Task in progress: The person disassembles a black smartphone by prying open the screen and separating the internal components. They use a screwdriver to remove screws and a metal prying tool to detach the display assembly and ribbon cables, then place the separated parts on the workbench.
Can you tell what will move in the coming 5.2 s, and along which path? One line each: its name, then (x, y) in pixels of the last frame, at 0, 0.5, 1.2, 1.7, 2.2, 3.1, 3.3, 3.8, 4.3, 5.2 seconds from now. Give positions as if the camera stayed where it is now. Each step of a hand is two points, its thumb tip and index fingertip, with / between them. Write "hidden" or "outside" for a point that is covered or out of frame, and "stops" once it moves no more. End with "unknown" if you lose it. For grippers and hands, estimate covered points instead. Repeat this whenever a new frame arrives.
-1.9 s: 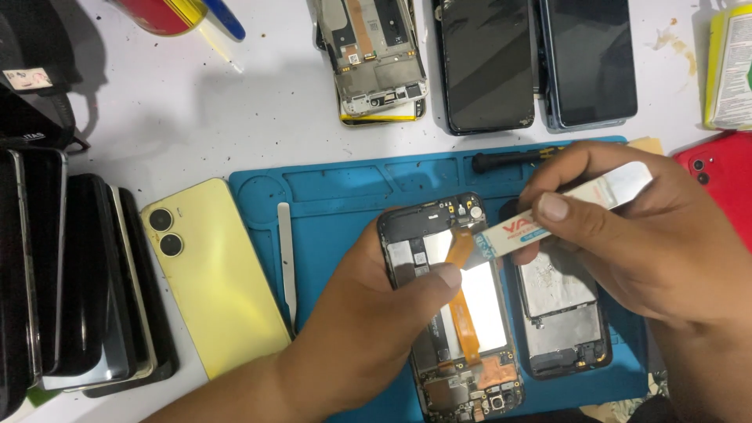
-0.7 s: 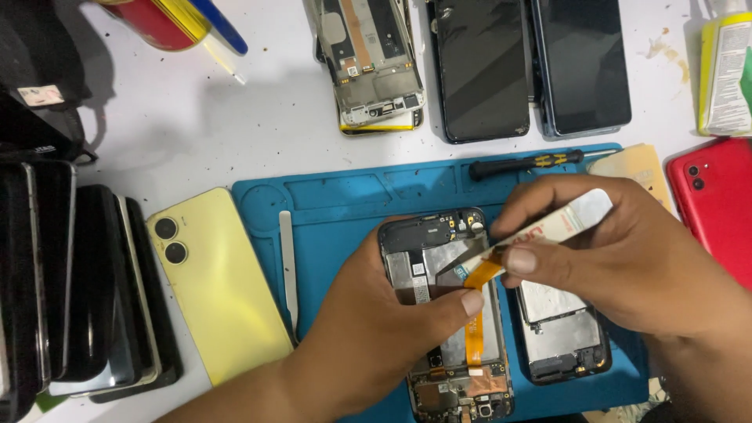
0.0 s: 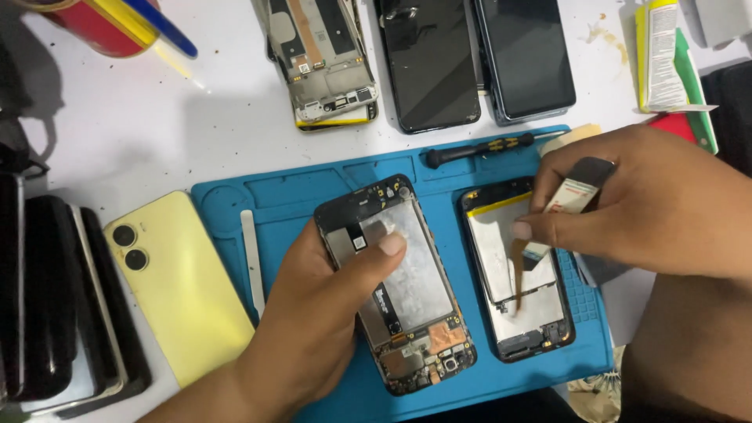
opened black smartphone chassis: (395, 284) (402, 289) (432, 327) (424, 321) (426, 319) (422, 312) stops
flat metal Yaxun pry tool: (566, 206) (622, 149) (610, 154) hidden hidden (576, 141) stops
black and yellow screwdriver: (489, 147) (489, 147) (489, 147) (489, 147) (484, 146) (559, 252) (558, 250) (553, 258) (548, 221) (557, 215)
black loudspeaker module: (347, 209) (355, 210) (410, 247) (400, 236) (403, 239) stops
small charging port circuit board: (384, 192) (390, 194) (450, 240) (438, 228) stops
left hand: (390, 237)/(389, 207) (357, 229)/(383, 212) (419, 268)/(437, 248) (413, 264)/(428, 238) (414, 264)/(431, 246) (416, 259)/(434, 236) (416, 260)/(432, 241) (416, 269)/(433, 241) (416, 266)/(431, 242) (416, 264)/(427, 246)
right hand: (517, 227)/(547, 233) (561, 123)/(585, 186) (584, 138)/(530, 122) (565, 159)/(551, 131) (498, 148)/(487, 124) (535, 263)/(501, 202) (532, 266)/(504, 204) (500, 276)/(467, 228) (534, 224)/(510, 208) (539, 228)/(578, 146)

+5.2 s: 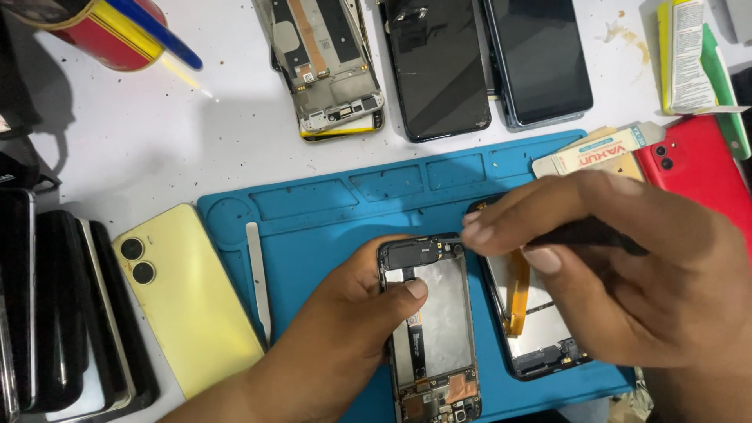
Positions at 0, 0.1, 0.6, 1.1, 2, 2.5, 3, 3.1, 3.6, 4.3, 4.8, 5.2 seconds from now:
opened black smartphone chassis: (429, 331) (428, 332) (430, 332) (431, 334) (433, 340) (432, 339) (433, 341) (432, 341) (433, 342) (433, 343) (432, 355) (433, 352)
black and yellow screwdriver: (570, 235) (550, 239) (525, 259) (550, 242) (452, 264) (454, 271) (495, 242) (517, 222) (525, 208) (486, 250) (467, 285) (484, 276)
black loudspeaker module: (410, 254) (408, 255) (407, 251) (408, 253) (410, 262) (412, 258) (425, 257) (438, 241) (441, 223) stops
left hand: (421, 281)/(433, 261) (422, 280)/(434, 258) (420, 280)/(429, 263) (422, 280)/(436, 258) (426, 290)/(443, 267) (424, 288)/(444, 267) (426, 289)/(445, 266) (426, 289)/(447, 263) (427, 289)/(447, 259) (427, 295)/(448, 266) (434, 309)/(461, 280) (431, 306)/(450, 272)
right hand: (550, 249)/(590, 170) (538, 286)/(523, 199) (504, 295)/(529, 253) (532, 259)/(598, 188) (452, 283)/(436, 232) (464, 263)/(440, 247) (463, 254)/(454, 246) (475, 241)/(465, 233) (483, 221)/(474, 217) (466, 269)/(461, 255) (487, 292)/(461, 277) (500, 289)/(467, 253)

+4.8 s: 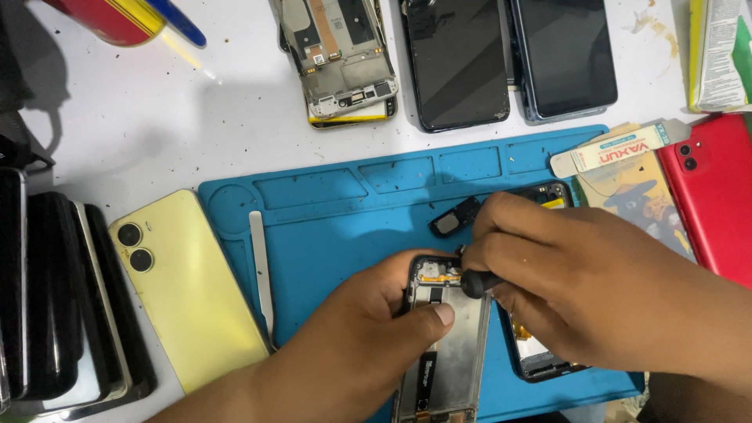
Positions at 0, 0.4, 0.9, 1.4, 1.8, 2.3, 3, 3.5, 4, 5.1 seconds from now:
opened black smartphone chassis: (442, 352) (443, 350) (444, 344) (442, 336) (412, 317) (385, 301) (389, 299) stops
black and yellow screwdriver: (479, 282) (498, 273) (512, 253) (597, 195) (588, 222) (549, 208) (548, 177) (541, 169) (541, 167) (555, 159)
black loudspeaker module: (454, 217) (454, 217) (454, 217) (454, 217) (454, 217) (476, 216) (488, 192) (486, 188) (489, 191) (500, 189)
small charging port circuit board: (463, 250) (465, 251) (468, 245) (510, 213) (534, 272) stops
left hand: (446, 305)/(473, 277) (443, 302)/(462, 267) (438, 293)/(457, 261) (436, 285)/(456, 252) (399, 259)/(405, 225) (394, 258)/(399, 225) (384, 249)/(388, 218) (376, 244)/(379, 213) (370, 241)/(371, 213) (362, 241)/(364, 213)
right hand: (501, 290)/(473, 273) (513, 287)/(482, 249) (485, 264)/(476, 231) (527, 221)/(524, 205) (549, 259)/(521, 258) (518, 247)/(495, 248) (530, 219)/(512, 223) (527, 206)/(513, 212) (532, 195)/(520, 203) (536, 172)/(535, 186)

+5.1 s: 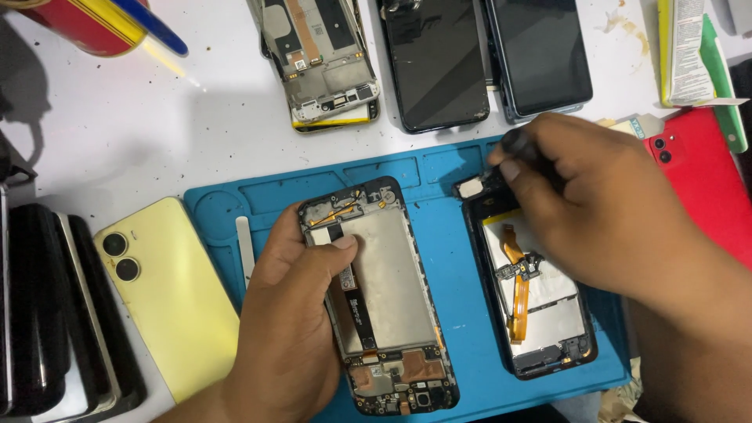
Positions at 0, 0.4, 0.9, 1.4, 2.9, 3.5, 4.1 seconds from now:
opened black smartphone chassis: (378, 297) (374, 296) (407, 271) (425, 212) (448, 247) (278, 194) (181, 220)
black and yellow screwdriver: (529, 154) (530, 287) (545, 250) (561, 168) (544, 153) (578, 171) (578, 171)
black loudspeaker module: (478, 186) (539, 317) (532, 310) stops
left hand: (345, 241)/(347, 214) (343, 241)/(347, 211) (372, 235)/(390, 200) (357, 237)/(381, 198) (416, 296)/(431, 236) (166, 190)/(320, 126) (64, 200)/(209, 168)
right hand: (513, 168)/(513, 182) (543, 291)/(554, 300) (512, 277)/(504, 261) (522, 215)/(521, 188) (565, 129)/(551, 91) outside/(418, 419) (316, 409)/(246, 395)

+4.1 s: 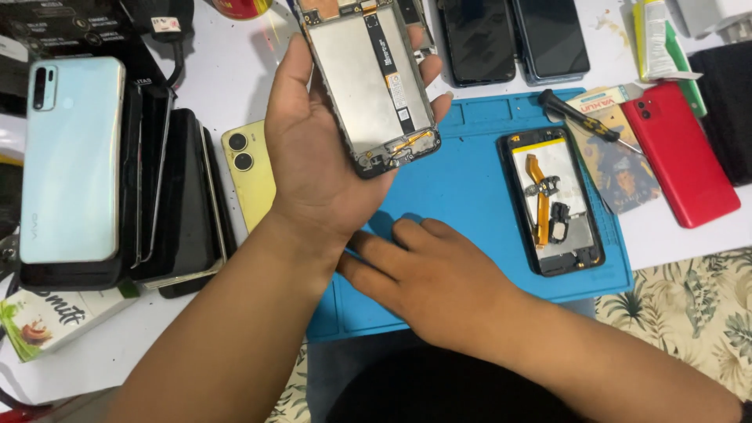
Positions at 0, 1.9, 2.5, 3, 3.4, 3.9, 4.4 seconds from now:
opened black smartphone chassis: (367, 59) (506, 93) (516, 113) (487, 101) (490, 87) (463, 73) (435, 64)
long metal tweezers: hidden hidden outside (608, 55) (597, 112) (532, 108) (505, 147)
left hand: (310, 34)/(396, 21) (523, 92)/outside (475, 94)/(473, 53) (468, 100)/(434, 59) (478, 99)/(432, 49) (448, 78)/(403, 42) (446, 90)/(415, 52)
right hand: (394, 277)/(342, 257) (675, 148)/(661, 140) outside unknown

